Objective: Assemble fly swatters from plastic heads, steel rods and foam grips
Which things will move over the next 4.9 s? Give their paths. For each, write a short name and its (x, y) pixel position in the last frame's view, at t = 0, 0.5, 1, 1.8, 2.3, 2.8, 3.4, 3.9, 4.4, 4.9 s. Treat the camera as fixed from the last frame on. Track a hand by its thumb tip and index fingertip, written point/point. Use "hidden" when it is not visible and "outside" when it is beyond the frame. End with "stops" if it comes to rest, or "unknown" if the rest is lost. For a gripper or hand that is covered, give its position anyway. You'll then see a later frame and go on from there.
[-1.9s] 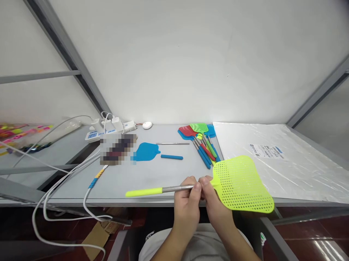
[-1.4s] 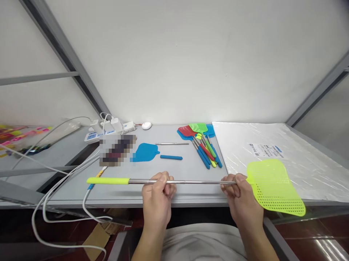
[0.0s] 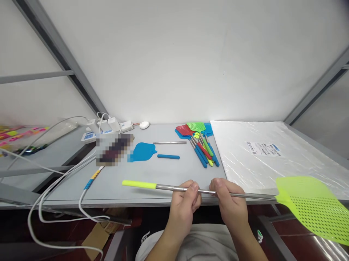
neon yellow telescopic fly swatter: (236, 194) (227, 182) (234, 184) (230, 179) (246, 178) (245, 177) (238, 174) (227, 163) (230, 165) (231, 165)
left hand: (195, 182)/(192, 203) (170, 171)/(166, 193) (181, 172)/(179, 190) (158, 170)/(154, 191) (182, 172)/(186, 190) (166, 169)/(167, 189) (149, 165)/(153, 182) (144, 164)/(152, 166) (134, 168)/(146, 165) (115, 176)/(124, 174)
right hand: (214, 181)/(222, 200) (235, 168)/(239, 188) (201, 171)/(204, 189) (249, 165)/(258, 184) (209, 167)/(212, 183) (207, 167)/(212, 184) (230, 162)/(235, 176) (218, 157)/(215, 164) (217, 160)/(215, 163) (218, 161)/(217, 165)

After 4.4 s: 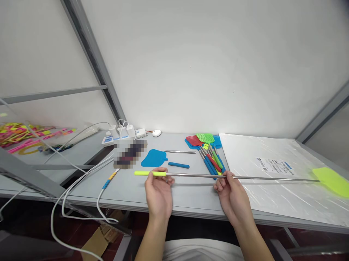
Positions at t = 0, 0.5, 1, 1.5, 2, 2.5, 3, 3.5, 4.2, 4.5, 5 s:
neon yellow telescopic fly swatter: (243, 178) (244, 178) (259, 180) (265, 184) (244, 183) (234, 190) (246, 199) (229, 185) (240, 190) (216, 180) (207, 184)
left hand: (152, 171)/(162, 170) (137, 177)/(144, 176) (165, 175)/(172, 179) (171, 173)/(177, 177) (141, 168)/(147, 171) (136, 173)/(145, 175) (160, 175)/(168, 178) (133, 172)/(140, 175) (163, 179)/(171, 184) (144, 175)/(151, 179) (159, 182)/(168, 186)
right hand: (229, 172)/(226, 175) (230, 173)/(228, 177) (226, 176)/(223, 180) (226, 177)/(221, 179) (224, 179)/(223, 178) (218, 186)/(218, 188) (208, 191)/(206, 187) (221, 183)/(219, 181) (210, 189)/(209, 185) (247, 177)/(232, 175) (223, 179)/(210, 173)

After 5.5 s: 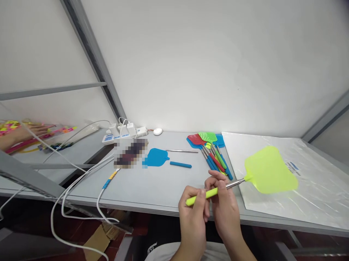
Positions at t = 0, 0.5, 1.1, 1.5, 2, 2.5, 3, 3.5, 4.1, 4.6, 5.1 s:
neon yellow telescopic fly swatter: (242, 181) (205, 160) (208, 159) (191, 173) (198, 179) (219, 143) (211, 145) stops
steel rod: (182, 151) (182, 151) (182, 151) (182, 151) (182, 151) (182, 151) (182, 151) (182, 151) (180, 151) (224, 149) (236, 175)
blue foam grip: (181, 165) (181, 165) (181, 165) (181, 165) (181, 165) (181, 165) (181, 165) (181, 165) (181, 176) (182, 183) (183, 175)
left hand: (198, 188)/(201, 200) (200, 185)/(202, 180) (194, 181)/(190, 174) (148, 170)/(148, 170) (150, 171)/(160, 160) (177, 171)/(179, 163) (186, 176)/(187, 166) (186, 176)/(187, 167) (183, 178)/(188, 175) (183, 183)/(189, 181) (184, 175)/(182, 177)
right hand: (219, 180)/(210, 174) (200, 186)/(194, 174) (208, 182)/(202, 169) (215, 188)/(210, 180) (223, 182)/(220, 181) (229, 155)/(227, 148) (213, 151)/(212, 151) (212, 150)/(213, 152) (180, 153)/(181, 149) (217, 154)/(215, 151) (231, 173)/(229, 173)

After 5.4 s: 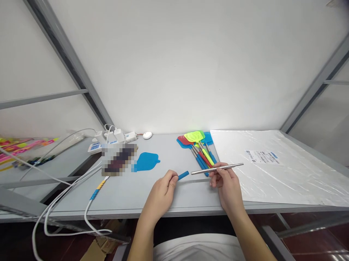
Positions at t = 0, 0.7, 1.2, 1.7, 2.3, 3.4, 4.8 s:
steel rod: (217, 169) (210, 172) (209, 177) (199, 182) (178, 191) (184, 174) (179, 163)
blue foam grip: (179, 178) (175, 182) (173, 186) (181, 189) (156, 193) (171, 176) (166, 165)
left hand: (177, 177)/(178, 183) (183, 182)/(180, 189) (183, 184)/(183, 188) (193, 189)/(195, 186) (138, 178)/(159, 173) (170, 174)/(173, 174) (181, 186)/(180, 174)
right hand: (218, 167)/(214, 166) (209, 170)/(208, 171) (206, 172)/(207, 179) (201, 178)/(202, 179) (193, 191)/(188, 193) (189, 174)/(188, 175) unknown

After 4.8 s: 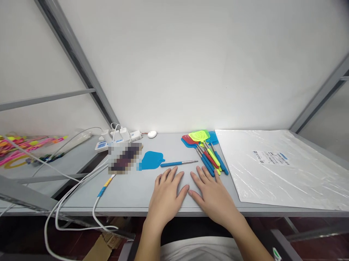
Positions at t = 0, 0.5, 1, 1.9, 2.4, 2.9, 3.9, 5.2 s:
blue plastic swatter head: (152, 160) (152, 160) (152, 160) (152, 160) (152, 160) (152, 160) (176, 174) (214, 159)
steel rod: (184, 162) (184, 162) (184, 162) (188, 166) (187, 172) (154, 166) (172, 175) (180, 177)
blue foam grip: (171, 164) (171, 164) (171, 164) (172, 166) (177, 187) (156, 191) (163, 207) (155, 190)
left hand: (187, 186)/(185, 173) (186, 186)/(185, 173) (187, 186)/(185, 174) (188, 169)/(190, 165) (188, 174)/(188, 173) (154, 166)/(159, 167) (173, 174)/(181, 179) (182, 180)/(186, 173)

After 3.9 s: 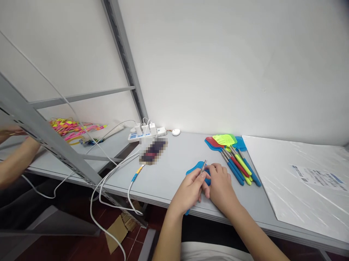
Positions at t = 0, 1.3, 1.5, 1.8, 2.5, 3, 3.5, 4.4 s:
blue plastic swatter head: (198, 173) (245, 164) (243, 165) (250, 169) (246, 168) (249, 172) (255, 175) (292, 191)
steel rod: (201, 173) (207, 177) (212, 175) (212, 175) (213, 175) (215, 178) (218, 181) (242, 188)
blue foam grip: (191, 202) (182, 184) (185, 179) (185, 177) (185, 177) (185, 179) (186, 184) (205, 185)
left hand: (204, 172)/(210, 179) (210, 180)/(213, 173) (212, 177)/(215, 173) (213, 176)/(214, 175) (213, 176)/(215, 175) (214, 180)/(219, 177) (217, 181)/(222, 182) (244, 190)/(252, 186)
right hand: (205, 180)/(203, 170) (248, 171)/(244, 187) (246, 170)/(237, 185) (246, 172)/(236, 182) (239, 175)/(231, 188) (236, 179)/(234, 189) (240, 180)/(246, 190) (263, 191)/(266, 215)

